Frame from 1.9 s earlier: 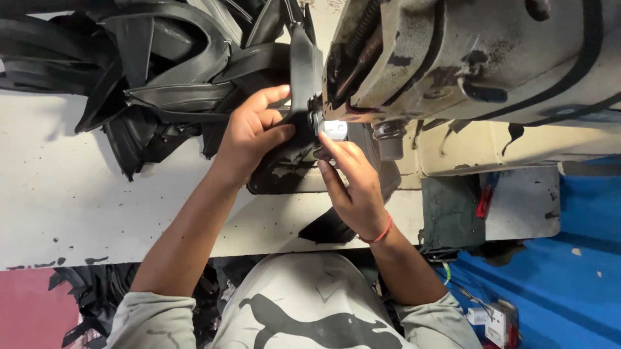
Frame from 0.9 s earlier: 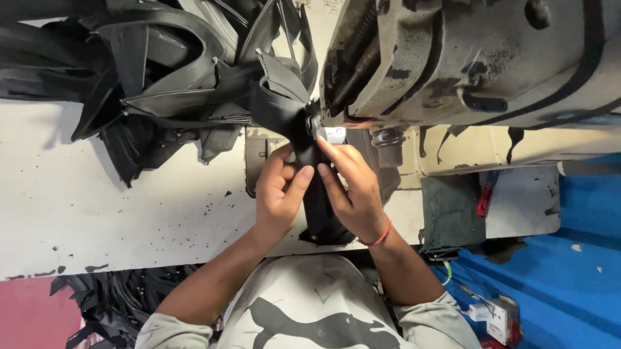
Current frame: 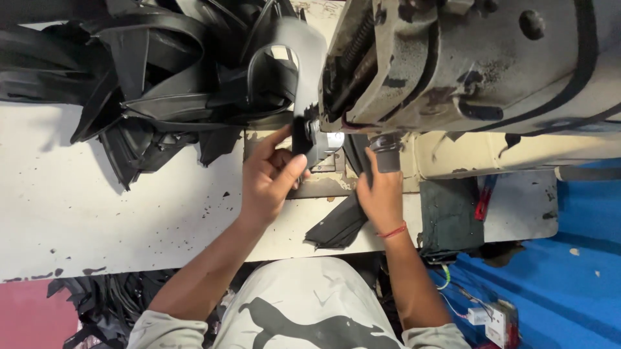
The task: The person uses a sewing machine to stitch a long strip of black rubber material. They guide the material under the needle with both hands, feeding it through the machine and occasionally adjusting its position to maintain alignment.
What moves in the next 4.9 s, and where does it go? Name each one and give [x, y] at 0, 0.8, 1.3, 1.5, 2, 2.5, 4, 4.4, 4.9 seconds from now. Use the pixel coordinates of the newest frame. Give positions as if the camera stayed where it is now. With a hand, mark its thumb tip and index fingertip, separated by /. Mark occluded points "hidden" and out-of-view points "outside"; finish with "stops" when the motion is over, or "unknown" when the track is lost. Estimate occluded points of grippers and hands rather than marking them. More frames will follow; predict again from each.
black rubber strip: [307, 73] [247, 74] [247, 74] [247, 74] [247, 74] [247, 74] hidden hidden hidden
black rubber strip: [355, 206] [322, 216] [311, 197] [309, 188] [304, 162] [293, 130] [297, 114] [291, 81] [290, 63]
left hand: [300, 159]/[294, 130] [300, 158]/[302, 139] [295, 179]/[284, 146] [296, 200]/[294, 163] [294, 167]/[295, 123] [291, 130]/[295, 101] [309, 204]/[300, 188] [300, 172]/[293, 156] [302, 174]/[290, 132]
right hand: [362, 177]/[369, 149] [326, 171]/[324, 145] [321, 171]/[317, 142] [323, 167]/[318, 140] [322, 166]/[317, 139] [319, 165]/[318, 137] [321, 167]/[319, 140] [363, 150]/[380, 138] [365, 174]/[380, 166]

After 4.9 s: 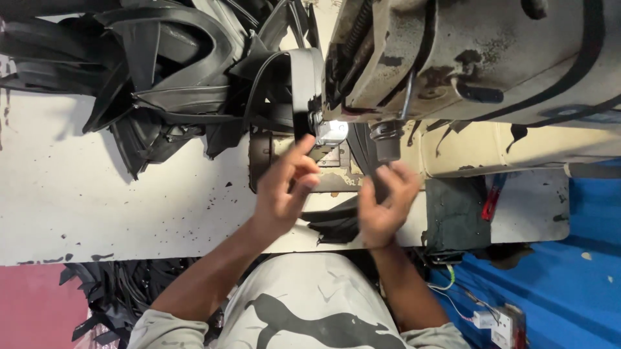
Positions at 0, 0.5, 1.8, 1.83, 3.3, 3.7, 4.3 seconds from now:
black rubber strip: [357, 208] [327, 223] [307, 152] [309, 147] [306, 97] [299, 72] [265, 47]
black rubber strip: hidden hidden hidden hidden hidden [367, 205] [327, 195]
left hand: [308, 173]/[297, 131] [306, 172]/[296, 134] [299, 157]/[295, 113] [298, 154]/[295, 110] [310, 197]/[299, 169] [304, 168]/[296, 136] [319, 172]/[306, 129]
right hand: [371, 174]/[387, 166] [328, 176]/[328, 152] [323, 165]/[325, 139] [323, 165]/[325, 139] [328, 166]/[328, 139] [372, 170]/[386, 157] [324, 196]/[335, 177]

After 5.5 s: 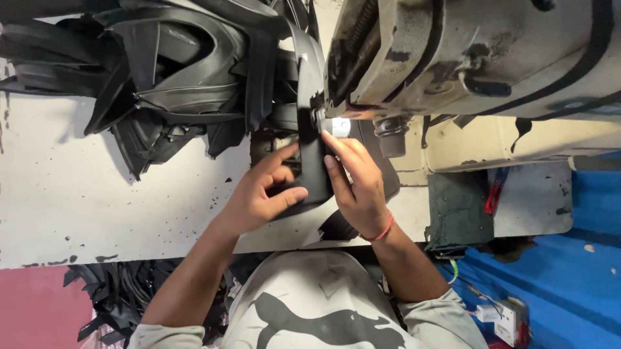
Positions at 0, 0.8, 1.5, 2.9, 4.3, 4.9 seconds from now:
black rubber strip: [314, 179] [307, 125] [298, 129] [275, 98] [260, 106] hidden
black rubber strip: hidden hidden hidden [365, 202] [318, 202] [311, 173]
left hand: [301, 195]/[296, 145] [296, 128]/[294, 90] [312, 152]/[296, 119] [306, 166]/[296, 129] [303, 155]/[287, 111] [299, 182]/[296, 137]
right hand: [328, 158]/[325, 131] [328, 157]/[324, 128] [327, 162]/[327, 130] [364, 163]/[379, 142] [325, 165]/[324, 135] [325, 160]/[324, 132]

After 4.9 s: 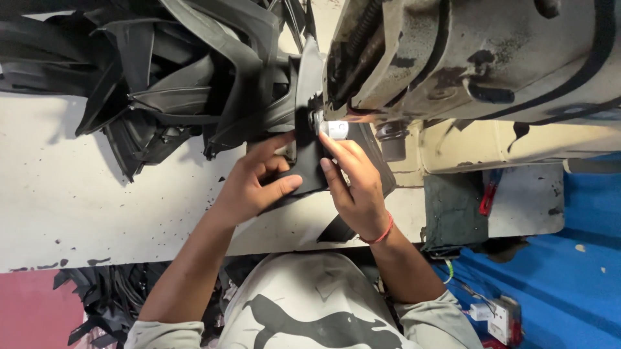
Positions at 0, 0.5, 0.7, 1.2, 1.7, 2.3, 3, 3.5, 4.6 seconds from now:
black rubber strip: [309, 174] [302, 132] [294, 120] [296, 129] [301, 102] [293, 75] [306, 59] [306, 59] hidden
black rubber strip: hidden hidden hidden hidden hidden [364, 203] [329, 204] [319, 210] [307, 153]
left hand: [297, 184]/[294, 137] [290, 132]/[291, 95] [290, 131]/[295, 108] [303, 156]/[287, 125] [311, 208]/[297, 176] [302, 167]/[294, 131] [313, 176]/[292, 132] [301, 155]/[285, 111] [293, 160]/[293, 116]
right hand: [323, 161]/[322, 134] [324, 158]/[321, 132] [323, 160]/[320, 132] [322, 163]/[322, 132] [325, 163]/[324, 134] [361, 166]/[369, 142] [333, 185]/[338, 157] [325, 167]/[322, 137] [321, 167]/[324, 135]

